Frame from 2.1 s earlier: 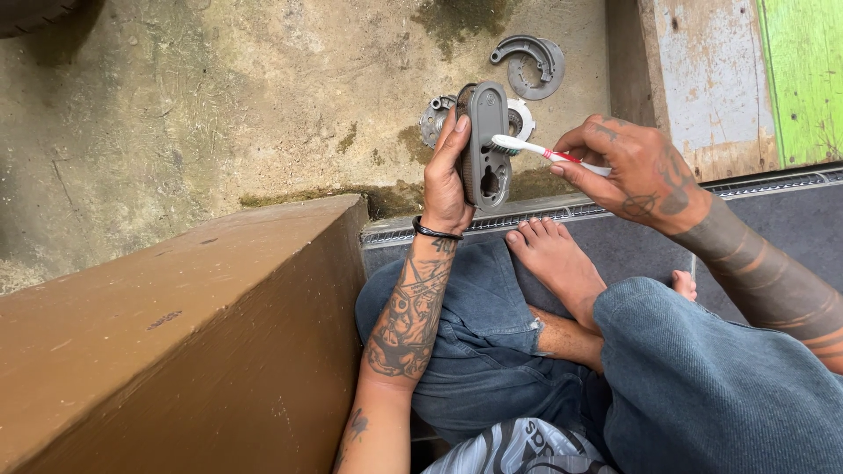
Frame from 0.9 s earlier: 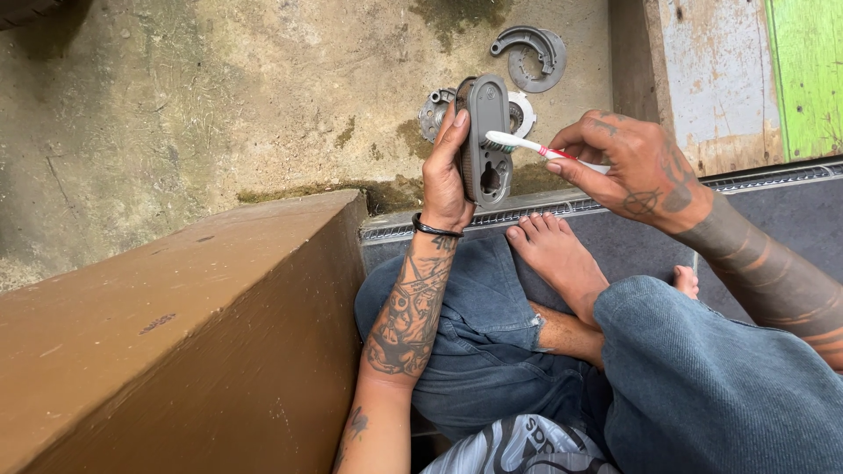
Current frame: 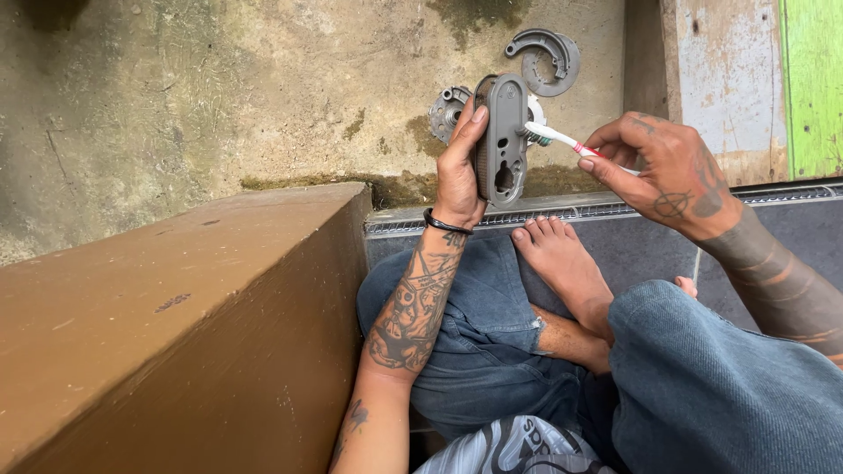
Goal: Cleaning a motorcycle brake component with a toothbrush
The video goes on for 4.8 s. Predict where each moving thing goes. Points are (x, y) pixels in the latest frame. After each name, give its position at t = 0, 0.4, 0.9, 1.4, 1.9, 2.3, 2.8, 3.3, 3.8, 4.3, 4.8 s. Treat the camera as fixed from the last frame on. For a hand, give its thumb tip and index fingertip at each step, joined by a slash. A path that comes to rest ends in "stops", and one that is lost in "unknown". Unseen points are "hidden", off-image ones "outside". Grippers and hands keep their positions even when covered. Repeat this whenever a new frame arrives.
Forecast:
red and white toothbrush: (582, 150) (588, 136) (581, 152) (586, 136) (592, 127) (586, 123) (566, 139) (560, 160) (562, 167) (569, 159) (580, 154)
left hand: (479, 116)/(477, 95) (481, 118)/(476, 96) (481, 115)/(479, 91) (495, 115)/(501, 81) (502, 117)/(511, 82) (502, 119)/(513, 82) (497, 114)/(504, 81) (488, 116)/(486, 90) stops
right hand: (585, 162)/(591, 151) (592, 151)/(600, 142) (585, 167)/(592, 157) (588, 153)/(599, 145) (595, 140)/(605, 134) (586, 137)/(599, 131) (567, 159)/(577, 147) (563, 178)/(569, 162) (566, 183)/(568, 168) (573, 175)/(581, 162) (582, 170)/(593, 158)

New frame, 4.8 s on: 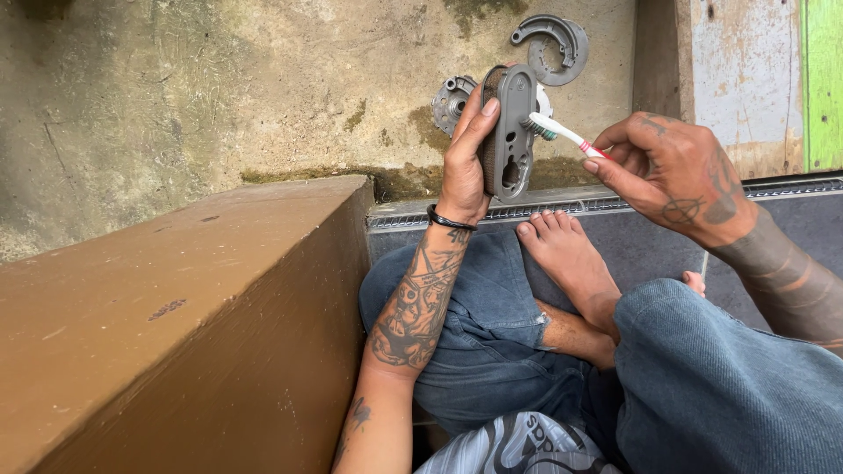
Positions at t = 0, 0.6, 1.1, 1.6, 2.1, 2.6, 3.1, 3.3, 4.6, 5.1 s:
gray oblong metal housing: (510, 132) (514, 133) (524, 140) (519, 137) (515, 135) (515, 135) (514, 134) (520, 137) (537, 152) (542, 157)
red and white toothbrush: (587, 147) (596, 132) (599, 124) (583, 142) (575, 161) (584, 153) (594, 146) (601, 128) (607, 170) (624, 170)
left hand: (491, 107)/(494, 79) (498, 108)/(505, 79) (518, 115)/(530, 76) (510, 111)/(522, 74) (504, 106)/(514, 71) (501, 108)/(509, 75) (502, 105)/(513, 70) (511, 109)/(522, 75) (524, 112)/(545, 108) (526, 117)/(547, 110)
right hand: (590, 165)/(601, 152) (598, 148)/(609, 142) (600, 138)/(613, 133) (583, 159)/(593, 151) (577, 177)/(584, 163) (586, 169)/(595, 158) (595, 159)/(605, 153) (602, 142)/(613, 138) (603, 179)/(599, 169) (618, 181)/(621, 169)

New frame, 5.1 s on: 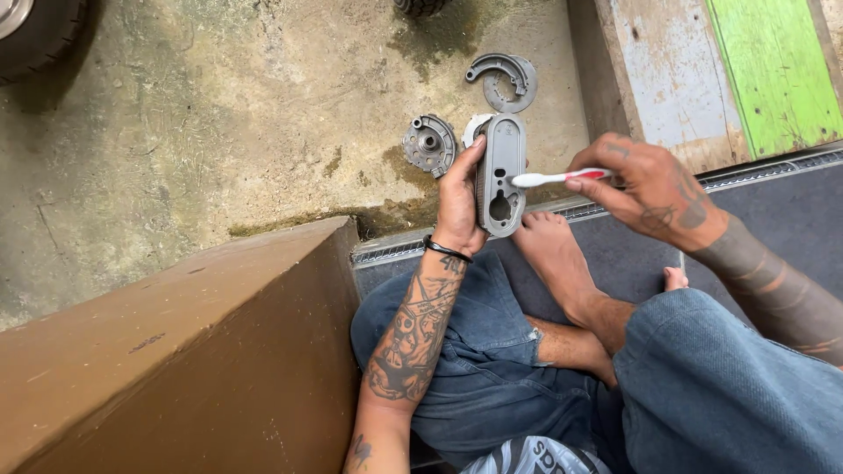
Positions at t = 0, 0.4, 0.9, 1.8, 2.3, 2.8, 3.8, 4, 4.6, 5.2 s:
red and white toothbrush: (574, 175) (581, 198) (587, 181) (585, 193) (564, 173) (568, 175) (563, 189) (561, 189) (567, 178) (562, 186)
left hand: (481, 141)/(499, 133) (493, 143)/(513, 141) (493, 144)/(519, 145) (485, 142)/(504, 145) (464, 133)/(492, 139) (466, 133)/(492, 139) (466, 136)/(493, 143) (470, 136)/(493, 141) (469, 137)/(486, 139) (468, 137)/(483, 141)
right hand: (570, 185)/(572, 175) (566, 213)/(570, 196) (562, 198)/(573, 188) (567, 206)/(572, 194) (538, 183)/(549, 167) (545, 186)/(553, 170) (540, 205)/(549, 187) (538, 207)/(546, 188) (540, 192)/(552, 174) (537, 203)/(548, 182)

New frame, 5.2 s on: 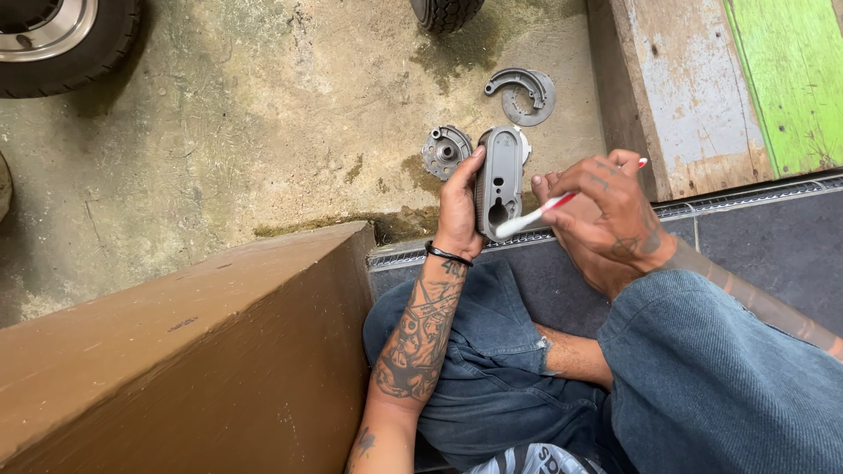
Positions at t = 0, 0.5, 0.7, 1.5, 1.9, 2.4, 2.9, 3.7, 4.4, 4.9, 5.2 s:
right hand: (539, 214)/(551, 195) (537, 210)/(550, 192) (540, 207)/(554, 191) (548, 200)/(561, 182) (541, 209)/(555, 192) (546, 205)/(558, 187) (542, 218)/(553, 200) (544, 213)/(555, 196) (549, 199)/(562, 182) stops

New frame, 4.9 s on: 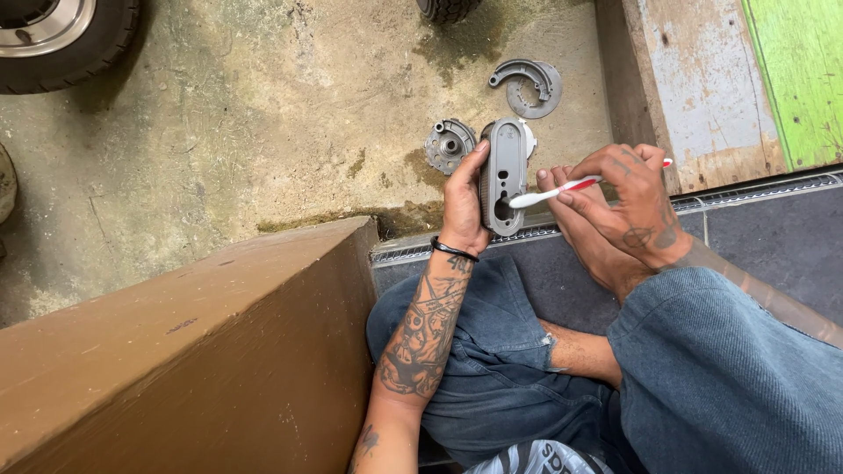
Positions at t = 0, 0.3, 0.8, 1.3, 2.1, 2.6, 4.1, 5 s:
red and white toothbrush: (582, 184) (583, 183) (576, 185) (565, 198) (575, 191) (572, 192) (586, 188) (597, 170)
right hand: (556, 195)/(570, 179) (557, 195)/(571, 177) (548, 198)/(562, 181) (540, 214)/(552, 196) (549, 205)/(562, 185) (547, 205)/(559, 187) (559, 198)/(573, 183) (571, 175)/(584, 162)

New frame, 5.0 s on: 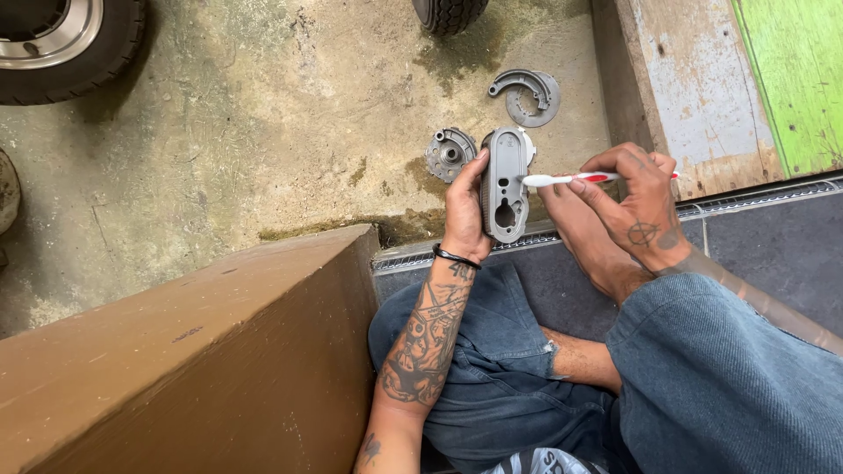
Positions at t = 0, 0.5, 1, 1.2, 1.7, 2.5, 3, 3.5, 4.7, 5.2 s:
red and white toothbrush: (594, 178) (587, 184) (584, 182) (584, 180) (577, 192) (575, 193) (574, 197) (575, 197) (590, 177) (587, 180)
right hand: (568, 182)/(581, 170) (564, 189)/(572, 178) (565, 189)/(567, 177) (565, 189)/(569, 175) (557, 198)/(561, 189) (557, 201)/(561, 189) (556, 202)/(560, 193) (557, 200)/(560, 191) (571, 182)/(578, 171) (567, 185)/(574, 173)

